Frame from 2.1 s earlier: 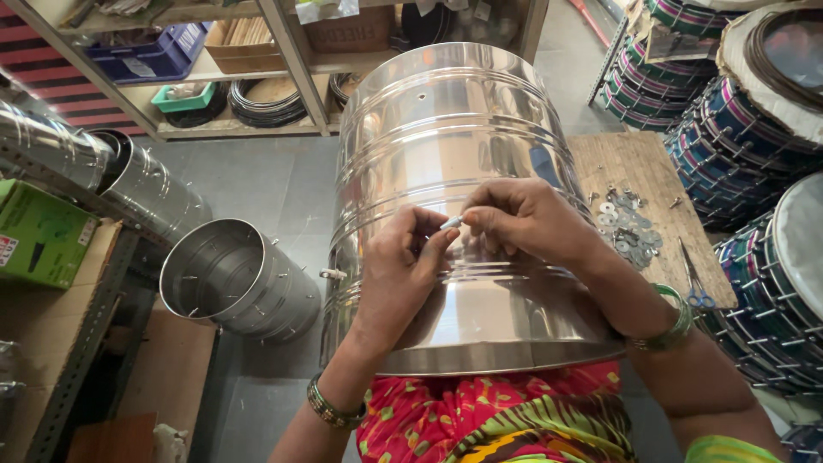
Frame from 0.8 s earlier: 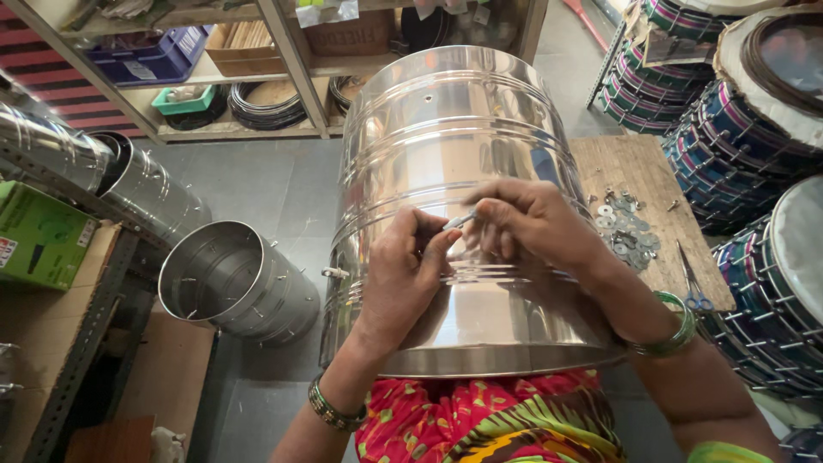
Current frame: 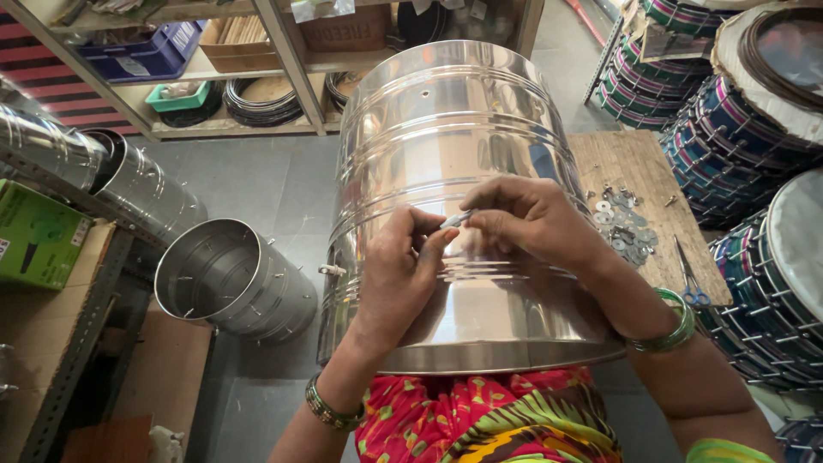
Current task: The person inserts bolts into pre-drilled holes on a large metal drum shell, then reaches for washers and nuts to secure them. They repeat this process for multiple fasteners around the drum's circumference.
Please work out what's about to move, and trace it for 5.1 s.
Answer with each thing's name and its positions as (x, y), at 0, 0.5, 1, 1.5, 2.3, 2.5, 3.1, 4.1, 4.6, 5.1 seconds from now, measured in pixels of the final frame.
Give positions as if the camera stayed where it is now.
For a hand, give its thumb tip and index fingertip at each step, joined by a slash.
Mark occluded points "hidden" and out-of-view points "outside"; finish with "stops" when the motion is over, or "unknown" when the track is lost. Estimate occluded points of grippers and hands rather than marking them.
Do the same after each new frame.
large shiny steel drum shell: (460, 206) (460, 206) (460, 206) (460, 206) (460, 206) (460, 206) (460, 206) (470, 200) (473, 195) (442, 204)
silver lug bolt: (453, 220) (454, 221) (456, 225) (454, 225) (454, 225) (453, 224) (454, 225) (452, 227) (407, 226) (365, 242)
left hand: (452, 232)/(438, 225) (452, 233)/(439, 225) (455, 234)/(440, 227) (453, 235)/(439, 226) (453, 234)/(440, 226) (452, 234)/(438, 226) (452, 235)/(438, 226) (446, 233)/(435, 226) (405, 231)/(394, 229) (375, 239)/(361, 240)
right hand: (480, 213)/(464, 207) (486, 212)/(467, 208) (484, 216)/(467, 211) (486, 213)/(468, 211) (484, 215)/(467, 211) (489, 211)/(468, 208) (488, 215)/(467, 206) (613, 147)/(598, 148) (694, 236)/(690, 234) (658, 273)/(658, 274)

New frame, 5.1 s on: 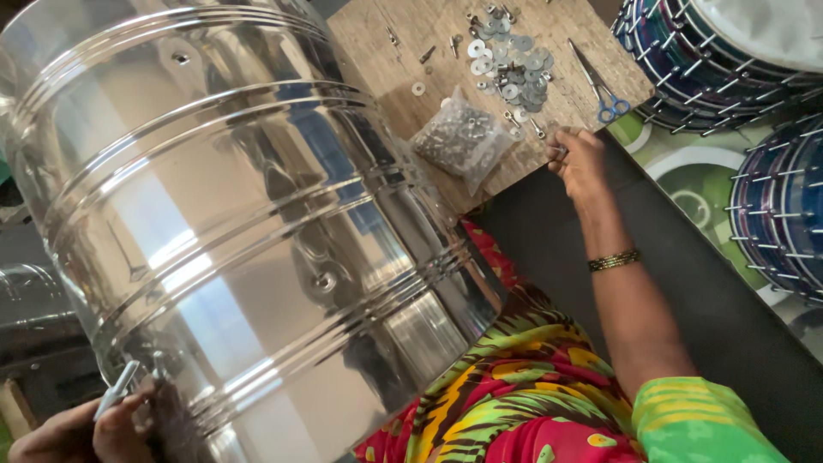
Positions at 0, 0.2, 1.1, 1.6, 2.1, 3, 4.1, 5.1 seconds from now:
large shiny steel drum shell: (231, 238) (237, 242) (237, 247) (252, 229) (258, 244) (160, 343) (65, 441) (72, 415)
silver lug bolt: (116, 391) (120, 401) (108, 390) (101, 384) (99, 389) (42, 439) outside outside
small dark washer: hidden hidden hidden hidden hidden (109, 374) (52, 435) (56, 462)
left hand: (124, 382)/(116, 385) (158, 386)/(151, 390) (322, 388)/(317, 396) (96, 398)/(86, 409) (94, 408)/(80, 415) (57, 447)/outside outside outside
right hand: (560, 133)/(560, 134) (559, 140)/(560, 141) (548, 113)/(555, 108) (534, 110)/(546, 110) (551, 113)/(555, 113) (122, 374)/(130, 355) (64, 442)/(81, 418) (84, 461)/(49, 439)

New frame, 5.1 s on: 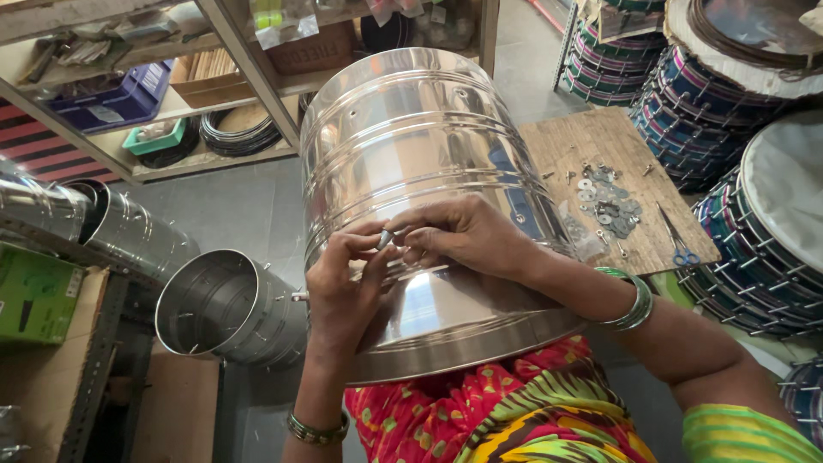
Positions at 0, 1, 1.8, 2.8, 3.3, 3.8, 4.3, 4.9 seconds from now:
large shiny steel drum shell: (422, 212) (415, 221) (458, 186) (453, 216) (466, 207) (450, 204) (402, 211) (421, 227)
silver lug bolt: (385, 239) hidden (372, 231) (354, 272) (374, 256) (375, 245) (370, 243) (388, 244)
flat silver washer: hidden hidden hidden (617, 211) (630, 210) (593, 323) hidden hidden
left hand: (390, 249)/(372, 243) (380, 243)/(373, 234) (384, 234)/(377, 223) (361, 271)/(356, 264) (382, 257)/(378, 247) (384, 248)/(376, 238) (381, 250)/(370, 239) (393, 254)/(387, 243)
right hand: (414, 238)/(392, 224) (431, 210)/(419, 197) (690, 186)/(687, 184) (609, 222)/(609, 227) (630, 208)/(628, 210) (607, 312)/(598, 319) (615, 322)/(613, 342) (454, 285)/(452, 277)

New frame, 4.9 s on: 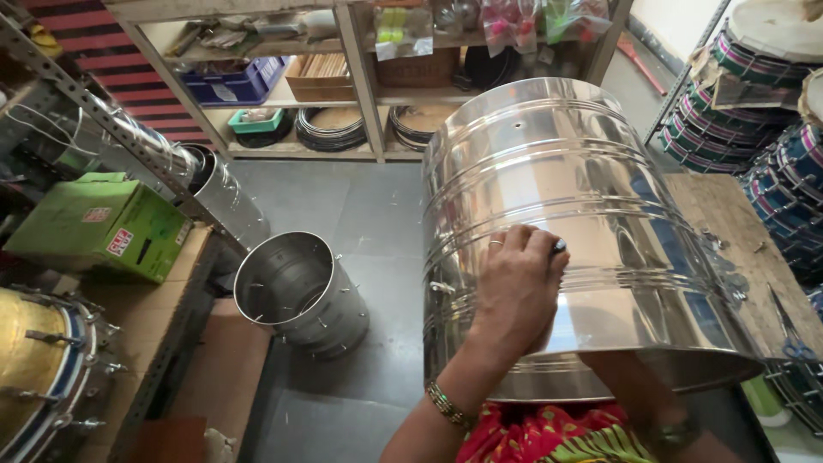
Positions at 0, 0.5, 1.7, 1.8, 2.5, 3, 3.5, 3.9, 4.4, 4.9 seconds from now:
large shiny steel drum shell: (563, 238) (563, 234) (575, 233) (576, 234) (591, 231) (621, 228) (627, 226) (624, 225) (617, 230) (612, 232)
left hand: (565, 256)/(555, 244) (559, 256)/(549, 244) (579, 252)/(568, 239) (582, 252)/(571, 238) (587, 252)/(574, 236) (589, 250)/(575, 236) (589, 252)/(576, 238) (588, 251)/(575, 238) (586, 250)/(573, 238) (585, 250)/(580, 238)
right hand: (567, 304)/(563, 297) (579, 293)/(576, 282) (572, 286)/(568, 271) stops

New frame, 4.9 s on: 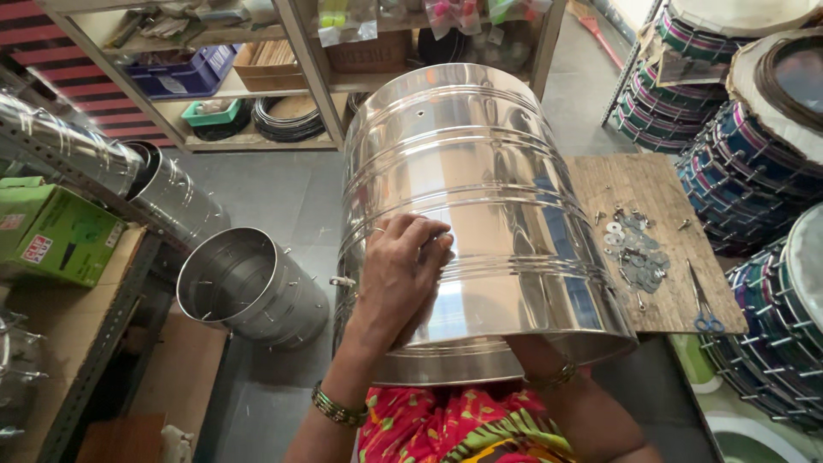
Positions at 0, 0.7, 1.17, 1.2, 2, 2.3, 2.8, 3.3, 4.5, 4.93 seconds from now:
left hand: (446, 240)/(443, 229) (451, 237)/(444, 235) (446, 242)/(445, 236) (446, 242)/(444, 236) (463, 406)/(455, 404) (438, 322)/(431, 306) (435, 294)/(424, 276) stops

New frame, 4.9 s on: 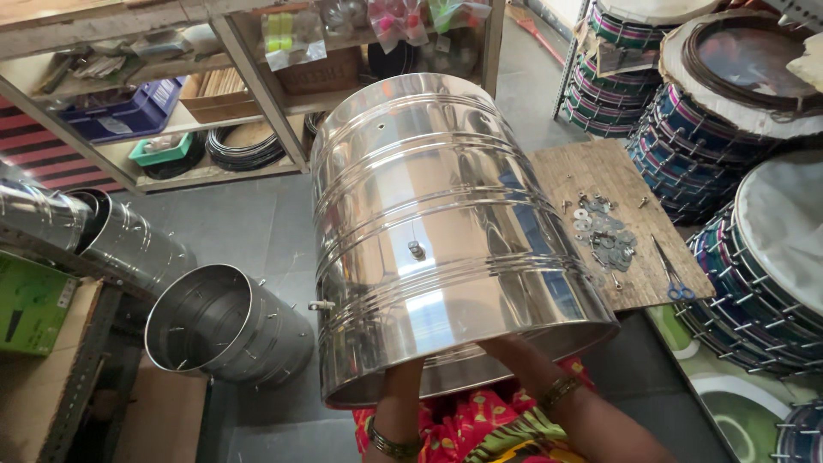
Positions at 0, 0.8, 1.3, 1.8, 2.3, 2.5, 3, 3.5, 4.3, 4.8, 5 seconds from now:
left hand: (426, 304)/(411, 289) (427, 303)/(412, 289) (428, 304)/(412, 289) (430, 304)/(413, 290) (447, 331)/(427, 316) (458, 416)/(445, 372) (426, 249)/(419, 232) (438, 250)/(425, 243) stops
right hand: (457, 312)/(448, 301) (466, 283)/(463, 266) (457, 283)/(454, 267) (454, 283)/(450, 269) (452, 282)/(447, 269) (450, 283)/(446, 271) (461, 272)/(450, 259) (460, 277)/(449, 264) (452, 289)/(445, 274) (453, 289)/(445, 274) (462, 282)/(450, 269)

